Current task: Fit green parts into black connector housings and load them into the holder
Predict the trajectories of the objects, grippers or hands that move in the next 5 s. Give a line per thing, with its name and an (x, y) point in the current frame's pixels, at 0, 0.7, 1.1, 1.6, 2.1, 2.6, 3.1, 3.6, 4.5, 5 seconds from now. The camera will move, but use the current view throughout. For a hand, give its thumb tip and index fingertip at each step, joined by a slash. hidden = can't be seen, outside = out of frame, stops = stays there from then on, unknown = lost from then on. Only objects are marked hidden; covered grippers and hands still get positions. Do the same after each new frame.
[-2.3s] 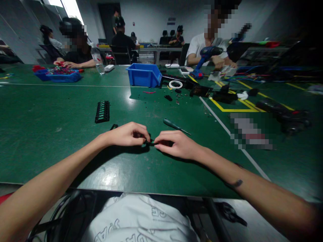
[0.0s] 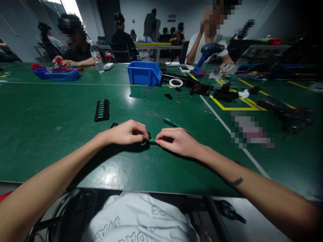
black connector housing with green part: (151, 141) (151, 141) (151, 141) (151, 141) (151, 141) (151, 141) (151, 141) (151, 141) (151, 136) (149, 132)
left hand: (144, 138)/(149, 143) (144, 139)/(149, 143) (144, 139)/(149, 143) (144, 139)/(149, 143) (144, 139)/(149, 143) (144, 139)/(149, 143) (144, 139)/(149, 143) (148, 144)/(150, 139) (148, 139)/(146, 137) (147, 136)/(144, 131)
right hand: (158, 142)/(157, 144) (158, 142)/(157, 144) (158, 142)/(156, 144) (158, 141)/(157, 143) (158, 141)/(157, 143) (159, 141)/(156, 143) (158, 141)/(156, 143) (158, 140)/(156, 140) (158, 141)/(153, 136) (157, 141)/(150, 129)

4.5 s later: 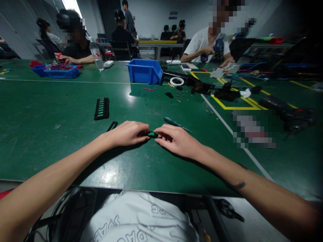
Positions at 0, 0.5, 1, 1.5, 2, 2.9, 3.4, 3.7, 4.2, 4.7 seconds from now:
left hand: (148, 138)/(146, 136) (148, 135)/(144, 130) (144, 144)/(147, 133) (146, 145)/(148, 134) (146, 143)/(148, 134) (149, 141)/(147, 137) (147, 142)/(148, 138) (148, 141)/(149, 138) (147, 136)/(144, 137) (148, 138)/(145, 139)
right hand: (158, 140)/(153, 135) (157, 140)/(151, 128) (158, 142)/(152, 130) (157, 141)/(153, 131) (157, 142)/(153, 130) (158, 139)/(152, 131) (158, 138)/(153, 132) stops

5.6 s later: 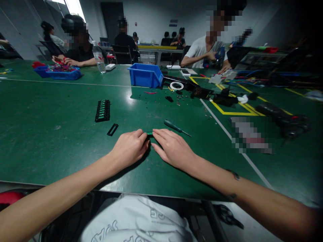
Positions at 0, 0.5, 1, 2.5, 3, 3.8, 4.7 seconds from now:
left hand: (148, 141)/(144, 142) (147, 141)/(144, 141) (147, 141)/(145, 141) (147, 142)/(145, 140) (147, 141)/(145, 141) (147, 142)/(148, 135) (148, 143)/(148, 135)

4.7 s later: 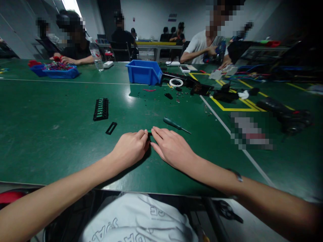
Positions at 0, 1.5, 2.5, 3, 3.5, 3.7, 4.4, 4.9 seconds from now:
left hand: (147, 141)/(147, 133) (146, 138)/(146, 136) (148, 138)/(150, 135) (149, 135)/(149, 130) (147, 134)/(149, 131) (147, 135)/(149, 130) (147, 139)/(149, 134) (147, 139)/(149, 134)

